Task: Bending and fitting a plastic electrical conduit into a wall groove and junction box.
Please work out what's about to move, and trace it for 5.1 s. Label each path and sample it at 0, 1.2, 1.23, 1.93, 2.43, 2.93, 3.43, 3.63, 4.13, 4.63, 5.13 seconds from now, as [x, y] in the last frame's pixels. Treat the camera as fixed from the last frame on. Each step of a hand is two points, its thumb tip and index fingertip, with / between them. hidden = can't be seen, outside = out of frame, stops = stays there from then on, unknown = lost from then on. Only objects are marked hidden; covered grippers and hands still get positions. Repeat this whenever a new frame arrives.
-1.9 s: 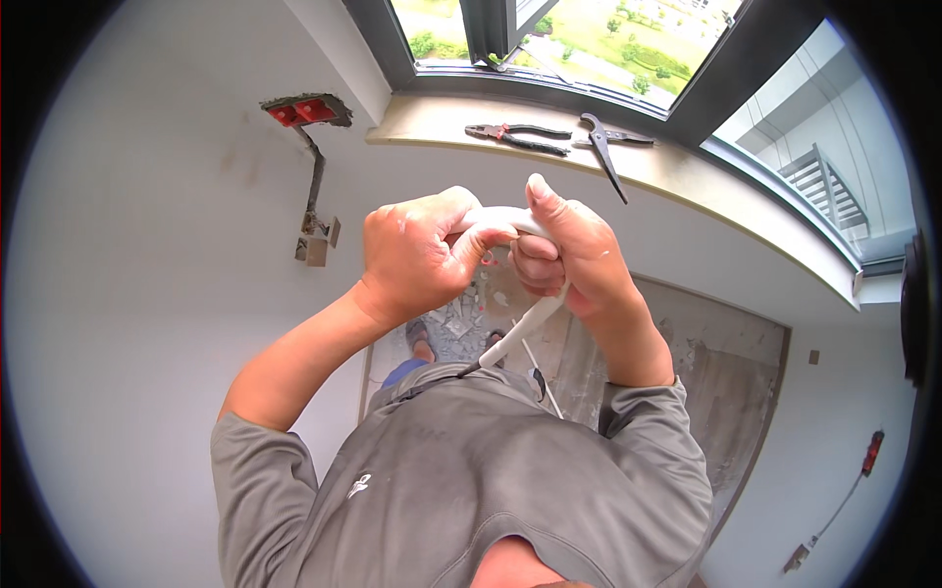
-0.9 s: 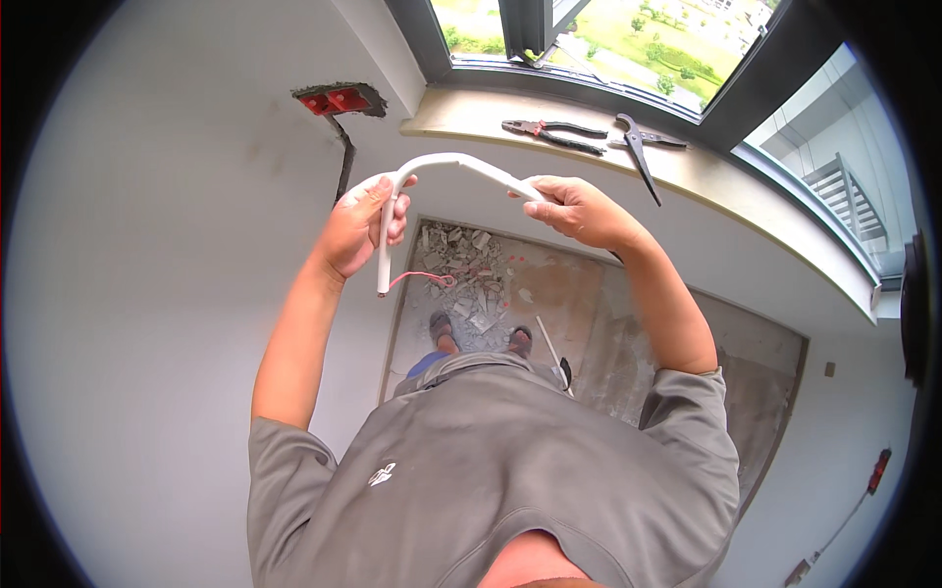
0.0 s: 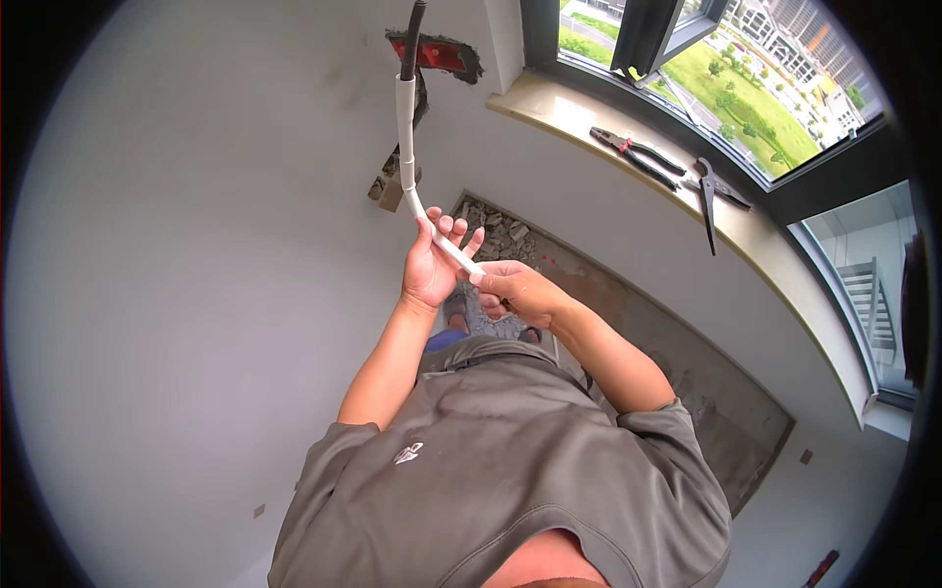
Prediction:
white plastic conduit with bending spring and red wire: [411, 191] [440, 114] [439, 113] [419, 110] [419, 116] [418, 110] [419, 111] [443, 142] [433, 196] [420, 185] [398, 157]
left hand: [419, 215]/[437, 207] [404, 174]/[414, 169] [403, 170]/[412, 164] [402, 173]/[410, 165] [402, 174]/[407, 171] [407, 172]/[409, 170] [401, 177]/[402, 173] [401, 163]/[401, 159] [422, 175]/[423, 170] [413, 160]/[423, 163] [413, 172]/[416, 169]
right hand: [480, 267]/[470, 284] [466, 123]/[478, 108] [457, 119]/[471, 103] [423, 98]/[431, 91] [425, 105]/[432, 94] [424, 95]/[428, 91] [449, 101]/[455, 100] [517, 149]/[521, 155] [483, 228]/[474, 232] [459, 217]/[465, 231] [423, 107]/[421, 108]

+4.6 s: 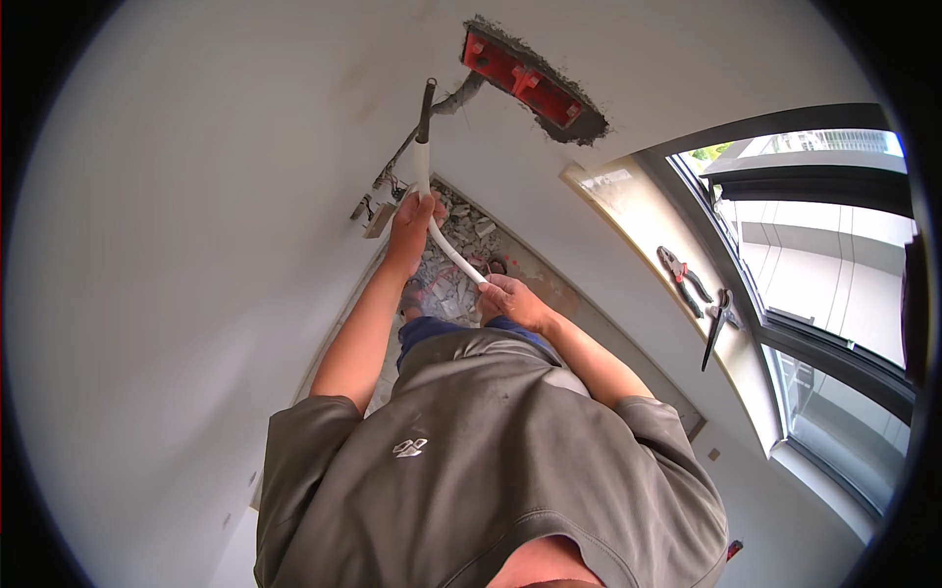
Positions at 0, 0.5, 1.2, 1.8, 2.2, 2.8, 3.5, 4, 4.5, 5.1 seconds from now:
white plastic conduit with bending spring and red wire: [434, 231] [425, 209] [430, 138] [445, 126] [437, 111] stops
left hand: [432, 197]/[440, 197] [433, 219]/[431, 206] [395, 210]/[399, 202] [416, 203]/[420, 202] [397, 189]/[401, 187] [386, 166]/[394, 163] stops
right hand: [480, 284]/[482, 298] [503, 177]/[489, 162] [514, 111]/[510, 109] [499, 114]/[501, 104] [491, 121]/[492, 109] [481, 127]/[481, 110] [486, 122]/[490, 108] [486, 108]/[491, 100] [490, 88]/[494, 87] [484, 78]/[493, 72]

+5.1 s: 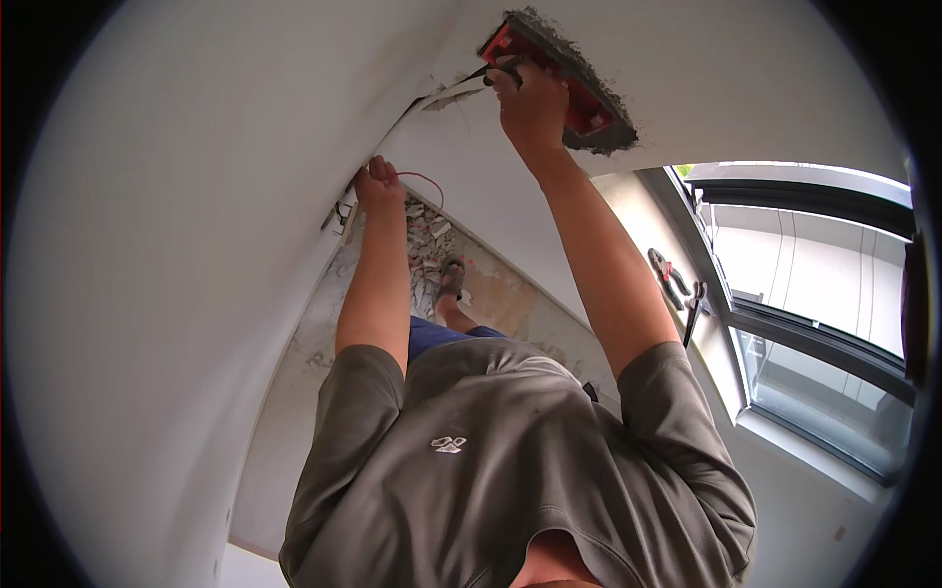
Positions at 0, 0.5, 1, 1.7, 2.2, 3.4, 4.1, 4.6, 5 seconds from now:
white plastic conduit with bending spring and red wire: [418, 106] [429, 113] [487, 211] [533, 340] [607, 352] [667, 389] [663, 404] [658, 412] [658, 419]
left hand: [351, 163]/[360, 160] [378, 188]/[385, 186] [449, 214]/[456, 223] [498, 316]/[491, 338] [588, 366]/[572, 368] [659, 408]/[644, 403] [662, 404]/[637, 409] [654, 420]/[631, 429] [650, 431]/[633, 438]
right hand: [494, 73]/[502, 67] [534, 122]/[538, 112] [613, 291]/[595, 290] [549, 375]/[537, 361] [602, 368]/[613, 353] [663, 391]/[671, 382] [658, 417]/[667, 415] [650, 419]/[660, 418] [648, 423]/[660, 426]

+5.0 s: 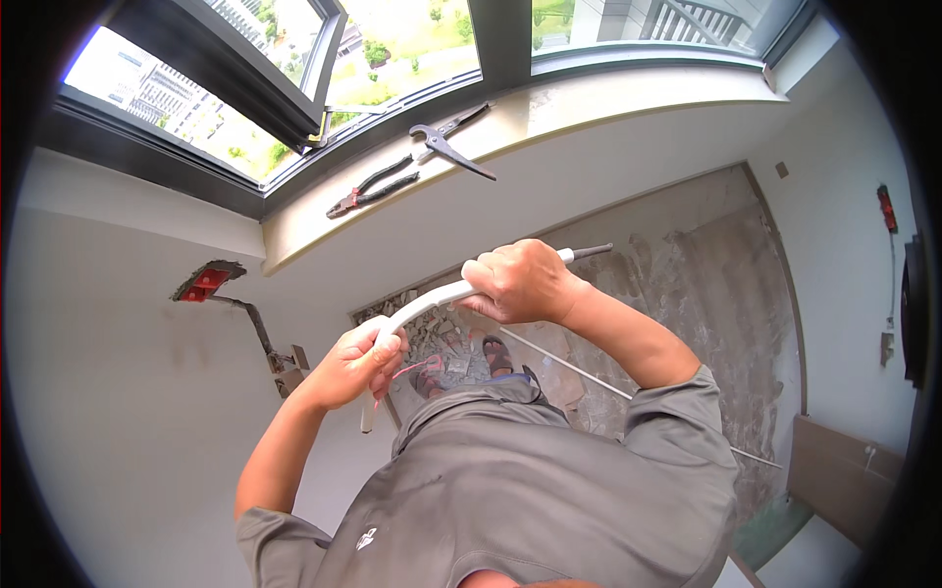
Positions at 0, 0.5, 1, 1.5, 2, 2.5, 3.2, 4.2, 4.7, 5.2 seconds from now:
white plastic conduit with bending spring and red wire: [437, 297] [388, 265] [293, 299] [306, 334] [311, 315] [356, 296] [340, 297] [339, 377] [296, 376] [270, 374]
left hand: [398, 334]/[399, 355] [343, 308]/[372, 321] [296, 298]/[314, 310] [262, 303]/[295, 304] [284, 301]/[322, 301] [347, 299]/[370, 319] [330, 301]/[357, 313] [303, 355]/[323, 351] [288, 384]/[306, 363] [261, 386]/[282, 371]
right hand: [462, 303]/[490, 284] [407, 365]/[397, 317] [389, 381]/[392, 367] [406, 374]/[413, 363] [387, 346]/[375, 306] [324, 236]/[303, 236] [304, 248]/[294, 246] [402, 371]/[399, 354] [385, 383]/[380, 369] [366, 374]/[356, 360]

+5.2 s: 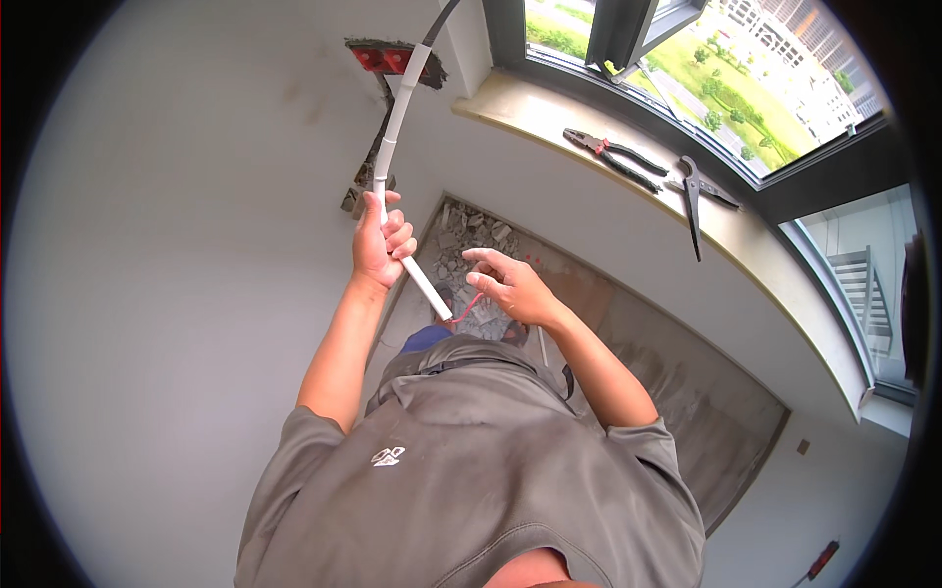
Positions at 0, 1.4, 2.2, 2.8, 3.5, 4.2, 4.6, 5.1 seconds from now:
white plastic conduit with bending spring and red wire: [380, 191] [476, 213] [455, 160] [401, 130] [390, 108] [399, 115] [387, 115] [447, 108]
left hand: [361, 193]/[392, 198] [349, 193]/[365, 216] [353, 213]/[358, 214] [371, 224]/[378, 226] [381, 186]/[382, 182] [378, 190]/[382, 184] [382, 211]/[387, 206] [399, 165]/[395, 142]
right hand: [469, 280]/[466, 258] [530, 235]/[515, 249] [549, 206]/[530, 207] [421, 109]/[421, 115] [399, 87]/[397, 90] [402, 94]/[400, 97] [410, 80]/[410, 85] [534, 139]/[528, 136]

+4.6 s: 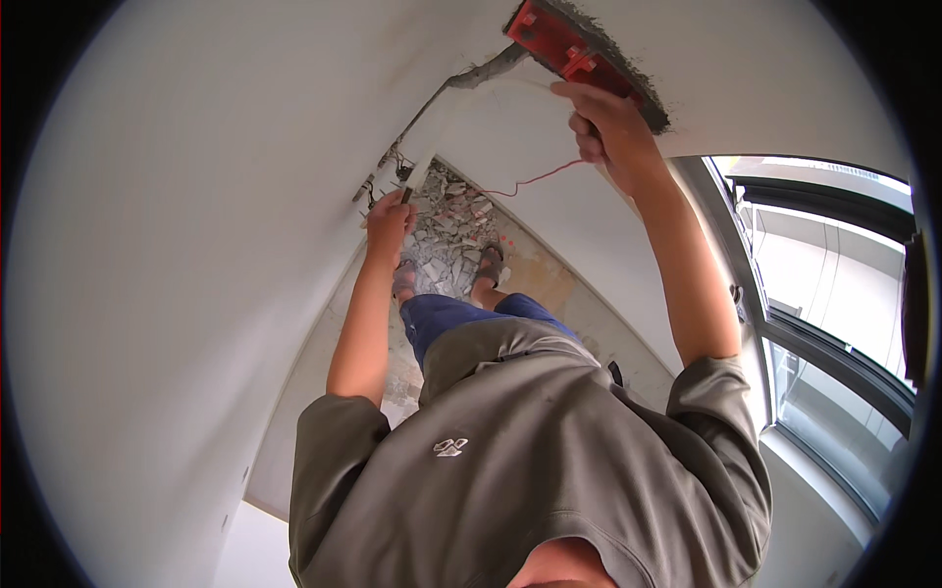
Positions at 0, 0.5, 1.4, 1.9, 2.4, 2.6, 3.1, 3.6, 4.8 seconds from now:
white plastic conduit with bending spring and red wire: [468, 93] [626, 192] [637, 406] [667, 448] [685, 464] [690, 468] [699, 471] [704, 473] [711, 481]
left hand: [399, 207]/[401, 196] [515, 218]/[500, 165] [621, 406]/[631, 387] [659, 452]/[665, 436] [669, 459]/[682, 448] [676, 463]/[691, 452] [684, 470]/[708, 461] [691, 472]/[704, 461] [699, 483]/[706, 474]
right hand: [579, 102]/[556, 94] [714, 328]/[691, 287] [655, 405]/[633, 430] [685, 444]/[663, 463] [700, 471]/[677, 486] [703, 475]/[679, 486] [713, 473]/[689, 482] [716, 479]/[683, 491] [728, 483]/[696, 494]

